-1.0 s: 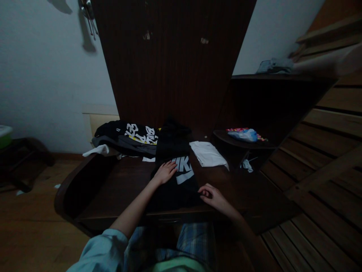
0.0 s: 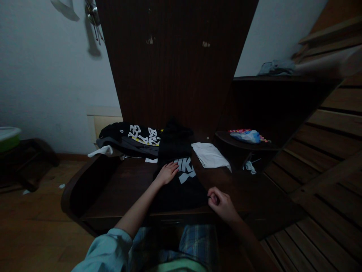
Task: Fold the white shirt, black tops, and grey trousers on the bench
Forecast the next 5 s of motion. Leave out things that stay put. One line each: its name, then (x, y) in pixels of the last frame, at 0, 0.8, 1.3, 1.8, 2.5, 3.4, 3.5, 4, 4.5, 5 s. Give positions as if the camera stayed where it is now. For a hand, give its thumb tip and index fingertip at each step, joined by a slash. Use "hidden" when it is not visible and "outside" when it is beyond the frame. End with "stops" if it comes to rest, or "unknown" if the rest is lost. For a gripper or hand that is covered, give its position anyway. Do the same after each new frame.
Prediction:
black Nike T-shirt: (178, 174) (177, 175) (177, 176) (177, 176) (177, 179) (178, 168) stops
left hand: (178, 170)/(179, 166) (177, 170)/(179, 166) (177, 171)/(179, 165) (177, 171)/(179, 166) (154, 226)/(166, 215) (162, 170)/(161, 166) (162, 169)/(161, 166) (158, 170)/(160, 165) (157, 170)/(157, 171) (158, 171)/(163, 165)
right hand: (210, 199)/(208, 198) (186, 201)/(182, 201) (181, 208)/(179, 209) (186, 207)/(179, 197) (205, 222)/(194, 212) (193, 172)/(193, 171) (194, 171)/(194, 170) (198, 172)/(200, 168) (199, 171)/(196, 173) (194, 172)/(193, 167)

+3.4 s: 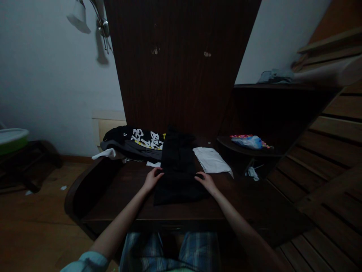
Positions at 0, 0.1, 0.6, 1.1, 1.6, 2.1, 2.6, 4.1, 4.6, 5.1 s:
black Nike T-shirt: (179, 172) (179, 172) (179, 171) (179, 171) (179, 170) (179, 170) (179, 170) (181, 185) (181, 186) (182, 196)
left hand: (163, 173)/(163, 170) (163, 173)/(162, 170) (160, 174)/(161, 169) (158, 174)/(159, 174) (159, 175)/(165, 168) (152, 174)/(153, 174) (157, 192)/(156, 197) (162, 191)/(164, 181) (158, 234)/(161, 203) (153, 237)/(161, 234)
right hand: (194, 177)/(194, 176) (195, 176)/(195, 174) (200, 177)/(201, 173) (200, 176)/(197, 178) (196, 177)/(194, 171) (208, 175)/(206, 176) (204, 196)/(204, 196) (202, 194)/(201, 185) (210, 233)/(209, 198) (219, 231)/(211, 226)

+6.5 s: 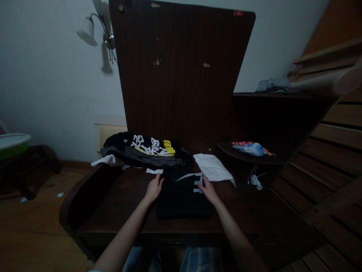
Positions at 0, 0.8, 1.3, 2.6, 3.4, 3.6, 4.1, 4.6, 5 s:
left hand: (163, 179)/(163, 177) (162, 178)/(163, 177) (165, 179)/(167, 177) (162, 174)/(164, 175) (158, 177)/(158, 176) (157, 196)/(158, 190) (161, 209)/(164, 205) (159, 218)/(164, 204) (162, 217)/(168, 206)
right hand: (197, 182)/(198, 180) (198, 182)/(198, 182) (197, 182)/(197, 183) (194, 181)/(194, 181) (197, 179)/(197, 181) (197, 179)/(197, 181) (212, 200)/(211, 197) (209, 210)/(208, 199) (205, 212)/(204, 203)

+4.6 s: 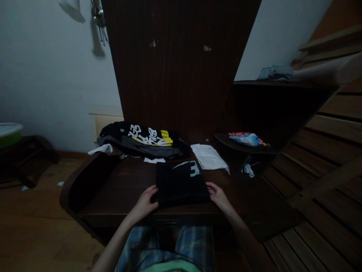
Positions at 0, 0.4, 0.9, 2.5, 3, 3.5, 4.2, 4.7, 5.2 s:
black Nike T-shirt: (181, 184) (181, 184) (181, 183) (180, 188) (181, 191) (179, 187) (178, 184) (178, 182) (177, 179)
left hand: (156, 203)/(161, 191) (159, 202)/(165, 192) (159, 194)/(166, 193) (154, 197)/(158, 195) (155, 185)/(154, 194) (158, 169)/(156, 175) (159, 166)/(161, 169) (161, 165)/(161, 164) (159, 169)/(156, 159)
right hand: (203, 195)/(203, 186) (200, 197)/(199, 189) (201, 187)/(199, 193) (201, 186)/(199, 190) (197, 182)/(197, 188) (193, 171)/(193, 175) (191, 166)/(190, 171) (191, 170)/(188, 171) (191, 170)/(192, 170)

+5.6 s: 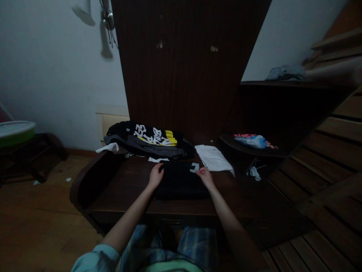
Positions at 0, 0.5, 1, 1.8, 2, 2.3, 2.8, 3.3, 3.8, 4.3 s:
black Nike T-shirt: (181, 180) (181, 179) (181, 180) (180, 179) (180, 180) (180, 180) (177, 180) (187, 186) (186, 185) (185, 198)
left hand: (163, 170)/(165, 164) (160, 180)/(156, 170) (163, 189)/(162, 181) (176, 201)/(182, 188) (176, 202)/(181, 188) (163, 198)/(170, 187) (138, 176)/(142, 169) (146, 175)/(150, 176) (167, 187)/(172, 209) (167, 175)/(160, 167)
right hand: (195, 170)/(199, 172) (206, 182)/(206, 176) (201, 189)/(201, 183) (182, 197)/(179, 185) (177, 204)/(177, 187) (178, 206)/(178, 187) (188, 179)/(185, 179) (199, 181)/(198, 179) (199, 186)/(192, 184) unknown

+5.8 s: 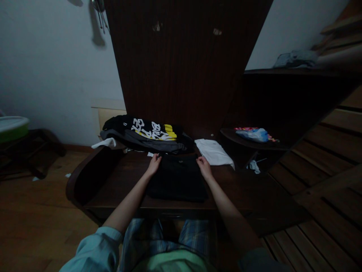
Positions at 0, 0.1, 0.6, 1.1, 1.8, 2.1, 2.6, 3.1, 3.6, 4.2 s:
left hand: (161, 156)/(160, 157) (160, 156)/(160, 157) (161, 156)/(160, 157) (159, 155)/(158, 156) (160, 154)/(159, 156) (160, 156)/(159, 157) (159, 165)/(158, 165) (160, 168)/(155, 164) (158, 166)/(152, 166) (159, 182)/(154, 178)
right hand: (197, 159)/(198, 161) (197, 158)/(198, 159) (193, 160)/(198, 157) (194, 160)/(198, 158) (196, 161)/(197, 158) (194, 160)/(197, 158) (195, 170)/(198, 174) (196, 174)/(200, 173) (195, 173)/(200, 175) (199, 193)/(198, 187)

